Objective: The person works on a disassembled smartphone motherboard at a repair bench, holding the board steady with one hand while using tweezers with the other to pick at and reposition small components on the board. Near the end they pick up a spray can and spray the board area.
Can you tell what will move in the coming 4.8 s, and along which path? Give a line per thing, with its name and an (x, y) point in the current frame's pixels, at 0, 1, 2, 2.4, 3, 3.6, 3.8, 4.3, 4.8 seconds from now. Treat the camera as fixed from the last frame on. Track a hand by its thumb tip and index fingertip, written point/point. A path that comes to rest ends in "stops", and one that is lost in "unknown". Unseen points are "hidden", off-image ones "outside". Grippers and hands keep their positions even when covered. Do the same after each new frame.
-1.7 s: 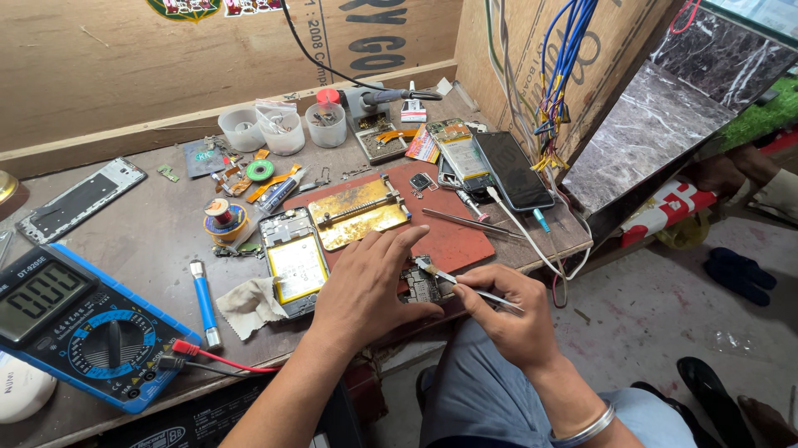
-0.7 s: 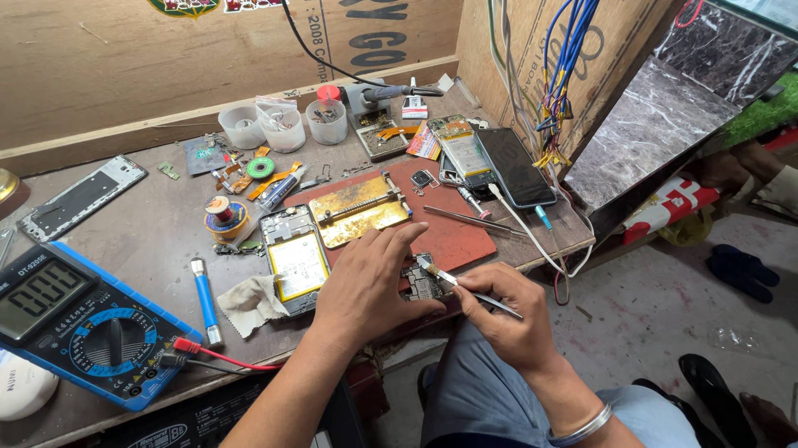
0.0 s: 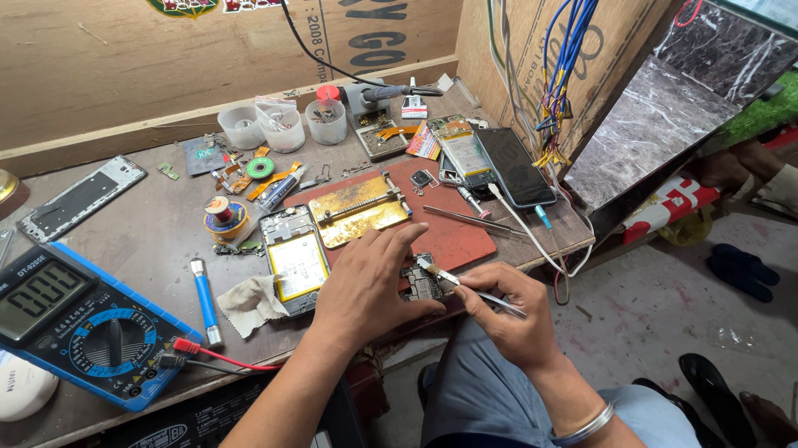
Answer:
metal tweezers with taped tip: (471, 289) (474, 289) (489, 278) (499, 279) (534, 265) (552, 259) (535, 260) (536, 269) (548, 272)
left hand: (440, 313)/(421, 224) (440, 313)/(421, 225) (433, 317)/(435, 235) (433, 315)/(433, 232) (422, 303)/(437, 231) (412, 304)/(440, 228) (416, 301)/(439, 226) (409, 297)/(436, 225) (417, 299)/(437, 225)
right hand: (461, 294)/(463, 283) (463, 293)/(467, 284) (486, 291)/(480, 276) (499, 286)/(496, 278) (518, 254)/(523, 259) (532, 246)/(540, 251) (519, 262)/(523, 254) (517, 266)/(521, 259) (523, 260)/(535, 263)

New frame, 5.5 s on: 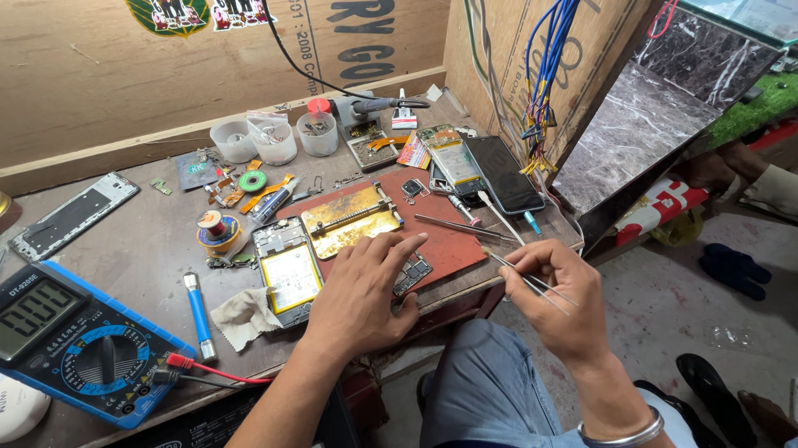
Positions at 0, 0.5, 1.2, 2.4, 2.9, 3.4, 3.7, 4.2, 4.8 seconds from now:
metal tweezers with taped tip: (530, 279) (469, 308) (465, 308) (467, 300) (477, 293) (472, 290) (471, 290) (473, 288) (469, 293)
left hand: (408, 302)/(421, 233) (406, 298)/(422, 235) (406, 299)/(423, 237) (399, 298)/(428, 248) stops
right hand: (504, 273)/(516, 270) (455, 312)/(466, 308) (453, 312)/(463, 308) (455, 307)/(463, 303) (464, 298)/(472, 293) (461, 296)/(466, 289) (459, 296)/(463, 290) (462, 293)/(467, 289) (456, 295)/(463, 292)

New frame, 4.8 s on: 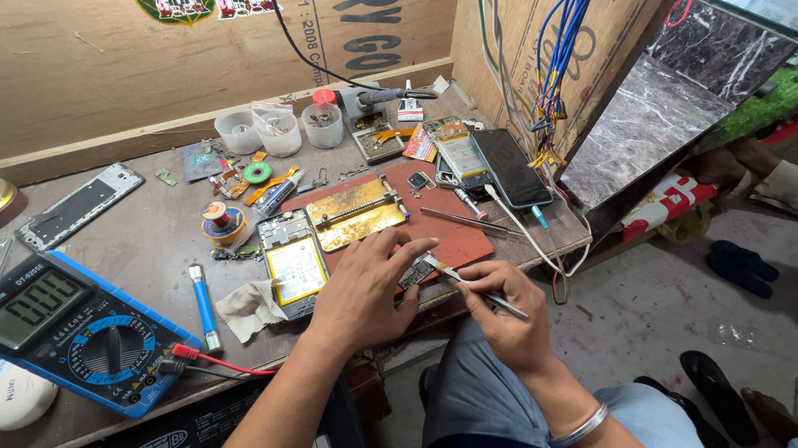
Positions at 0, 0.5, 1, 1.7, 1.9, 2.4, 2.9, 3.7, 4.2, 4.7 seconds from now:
metal tweezers with taped tip: (476, 287) (467, 298) (483, 293) (539, 274) (531, 268) (515, 272) (522, 280) (534, 288) (544, 271) (536, 274)
right hand: (462, 290)/(470, 287) (453, 298)/(464, 295) (467, 291)/(480, 289) (519, 256)/(535, 268) (511, 257)/(526, 264) (506, 272)/(508, 265) (512, 279)/(518, 277) (515, 280)/(522, 281) (524, 263)/(533, 273) (521, 264)/(530, 275)

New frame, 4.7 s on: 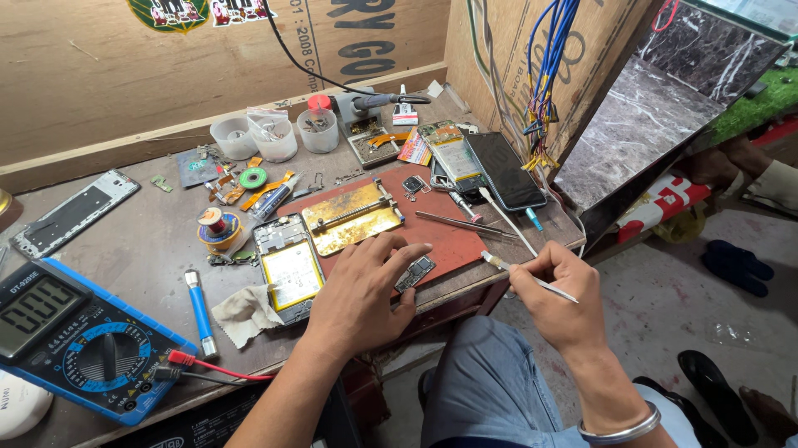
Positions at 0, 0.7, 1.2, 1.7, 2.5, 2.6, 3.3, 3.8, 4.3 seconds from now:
right hand: (515, 266)/(524, 277) (512, 268)/(522, 275) (512, 266)/(523, 271) (502, 271)/(516, 277) (508, 268)/(519, 278) (509, 268)/(520, 279) (510, 269)/(521, 279) (510, 269)/(514, 263) (514, 278)/(512, 266)

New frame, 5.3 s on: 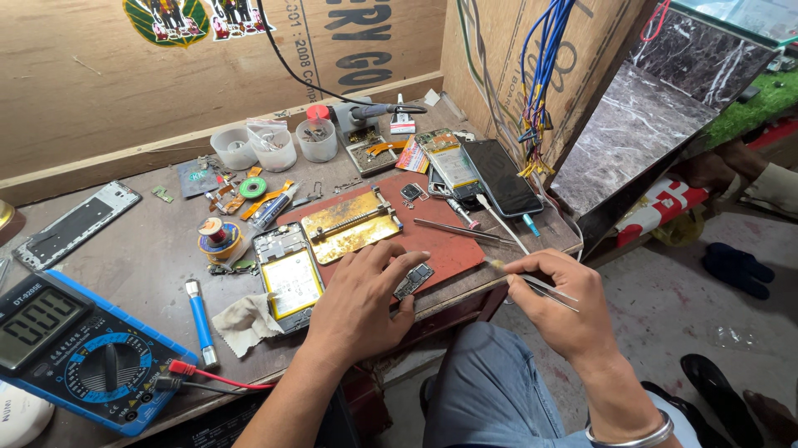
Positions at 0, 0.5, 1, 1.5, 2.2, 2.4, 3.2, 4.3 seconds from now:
metal tweezers with taped tip: (532, 284) (536, 274) (533, 279) (535, 280) (535, 281) (537, 280) (511, 289) (483, 298)
right hand: (512, 281)/(510, 267) (512, 269)/(514, 263) (507, 269)/(511, 271) (508, 272)/(513, 274) (508, 271)/(514, 274) (510, 270)/(517, 273) (487, 286)/(489, 275) (464, 301)/(464, 288)

